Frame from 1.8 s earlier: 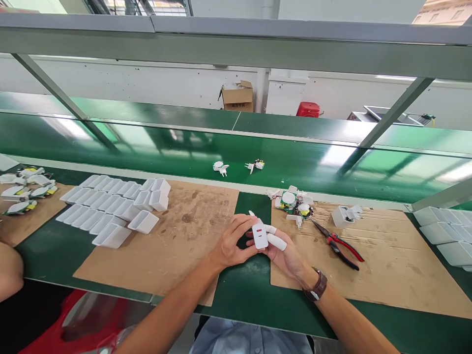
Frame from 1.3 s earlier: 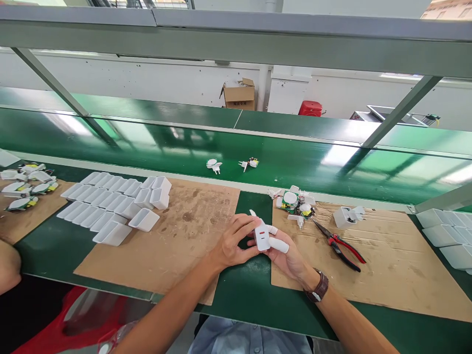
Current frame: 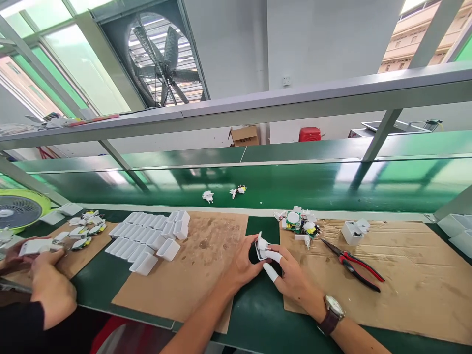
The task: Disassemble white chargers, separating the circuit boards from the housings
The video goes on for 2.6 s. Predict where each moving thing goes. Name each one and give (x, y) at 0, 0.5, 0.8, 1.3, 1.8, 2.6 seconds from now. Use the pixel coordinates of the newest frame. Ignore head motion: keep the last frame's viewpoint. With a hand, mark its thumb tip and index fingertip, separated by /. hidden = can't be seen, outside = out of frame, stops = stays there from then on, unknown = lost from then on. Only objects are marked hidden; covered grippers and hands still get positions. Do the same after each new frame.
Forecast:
white charger with plug cap: (262, 248) (265, 250) (254, 220) (251, 191) (176, 206) (176, 206)
circuit board with wired white plug: (240, 190) (240, 190) (240, 190) (240, 190) (220, 183) (255, 199)
left hand: (266, 259)/(260, 237) (265, 262)/(263, 241) (257, 227)/(251, 213) (247, 195)/(243, 191) (215, 195)/(210, 193) (223, 201)/(225, 202)
right hand: (270, 266)/(262, 255) (268, 262)/(262, 257) (272, 262)/(263, 255) (274, 270)/(267, 266) (273, 272)/(270, 270) (274, 261)/(267, 253)

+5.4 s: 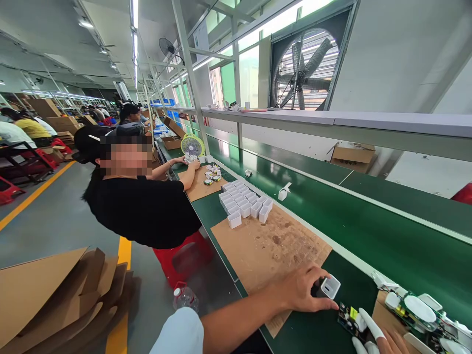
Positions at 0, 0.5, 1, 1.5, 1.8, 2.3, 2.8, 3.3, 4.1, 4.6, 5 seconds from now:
circuit board with wired white plug: hidden (347, 308) (358, 305) (362, 301) (364, 303) (367, 301) (375, 300) (363, 303) (359, 302) (366, 303) (364, 301)
white charger housing: (330, 287) (329, 279) (329, 279) (330, 279) (332, 282) (331, 288) (340, 313) (336, 287) (337, 289) (338, 289) (334, 285)
left hand: (344, 319)/(333, 279) (334, 306)/(335, 267) (330, 297)/(331, 263) (329, 296)/(334, 265) (330, 296)/(336, 268) (340, 308)/(329, 284) (339, 338)/(350, 305) (334, 296)/(345, 275) (337, 298)/(352, 284) (342, 307)/(351, 281) (341, 314)/(340, 266)

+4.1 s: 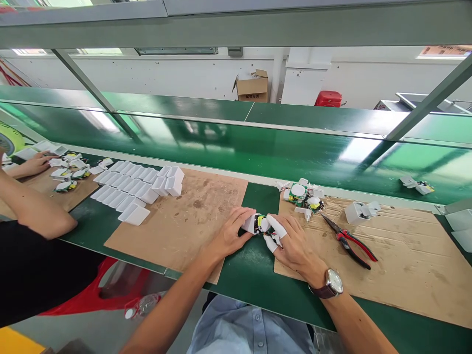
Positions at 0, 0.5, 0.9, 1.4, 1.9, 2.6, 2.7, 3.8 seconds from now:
circuit board with wired white plug: (263, 224) (265, 223) (264, 222) (261, 226) (260, 225) (259, 225) (258, 225) (251, 228)
left hand: (253, 229)/(257, 213) (255, 234)/(256, 212) (257, 238)/(249, 204) (251, 230)/(253, 209) (251, 231)/(256, 212) (253, 232)/(256, 212) (253, 232)/(256, 212) (255, 237)/(251, 210)

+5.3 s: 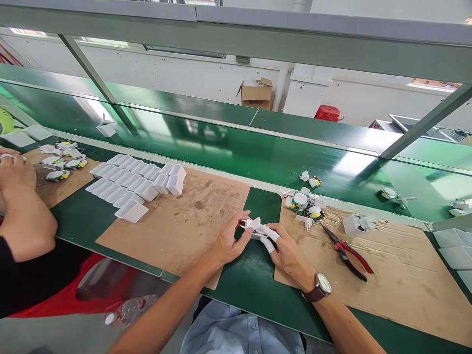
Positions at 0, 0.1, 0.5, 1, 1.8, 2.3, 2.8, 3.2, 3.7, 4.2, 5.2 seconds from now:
left hand: (249, 229)/(249, 213) (249, 229)/(249, 213) (249, 229)/(250, 212) (249, 229)/(248, 211) (248, 229)/(252, 214) (249, 229)/(253, 215) (248, 229)/(253, 215) (248, 228)/(252, 214) (262, 243)/(259, 221) (262, 242)/(261, 221) (261, 246)/(248, 212)

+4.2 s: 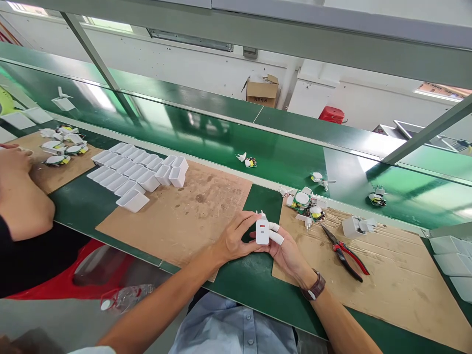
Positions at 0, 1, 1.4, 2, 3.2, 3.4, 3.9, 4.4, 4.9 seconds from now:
left hand: (263, 238)/(263, 217) (262, 242)/(251, 208) (262, 242)/(251, 207) (264, 244)/(263, 219) (263, 245)/(262, 218) (264, 245)/(261, 218) (265, 247)/(263, 219) (265, 247)/(265, 222) (262, 242)/(260, 215)

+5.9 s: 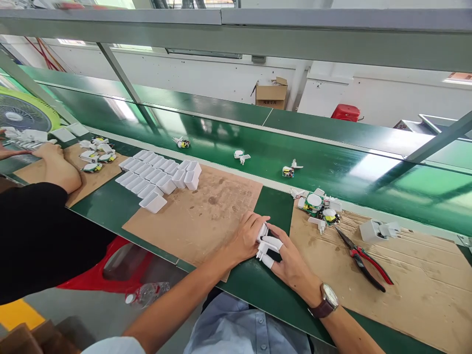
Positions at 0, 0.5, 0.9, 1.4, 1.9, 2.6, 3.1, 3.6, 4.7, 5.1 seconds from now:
circuit board with wired white plug: (263, 248) (270, 227) (281, 225) (285, 223) (262, 215) (254, 244) (267, 277) (270, 289) (280, 302) (282, 310)
red and black needle-nose pliers: (360, 257) (360, 257) (360, 257) (360, 257) (360, 257) (368, 271) (327, 280) (326, 280) (328, 293) (328, 299)
left hand: (267, 235)/(272, 220) (266, 228)/(263, 218) (277, 245)/(270, 214) (283, 237)/(279, 217) (255, 214)/(258, 198) (249, 251)/(256, 232) (255, 278)/(271, 255) (260, 297)/(273, 262) (277, 327)/(282, 272) (284, 346)/(285, 285)
right hand: (263, 254)/(261, 235) (276, 246)/(275, 238) (297, 226)/(296, 221) (308, 229)/(304, 222) (310, 246)/(305, 228) (363, 269)/(359, 281) (356, 293)/(329, 256) (345, 286)/(338, 291) (343, 286)/(324, 281) (347, 290)/(336, 285)

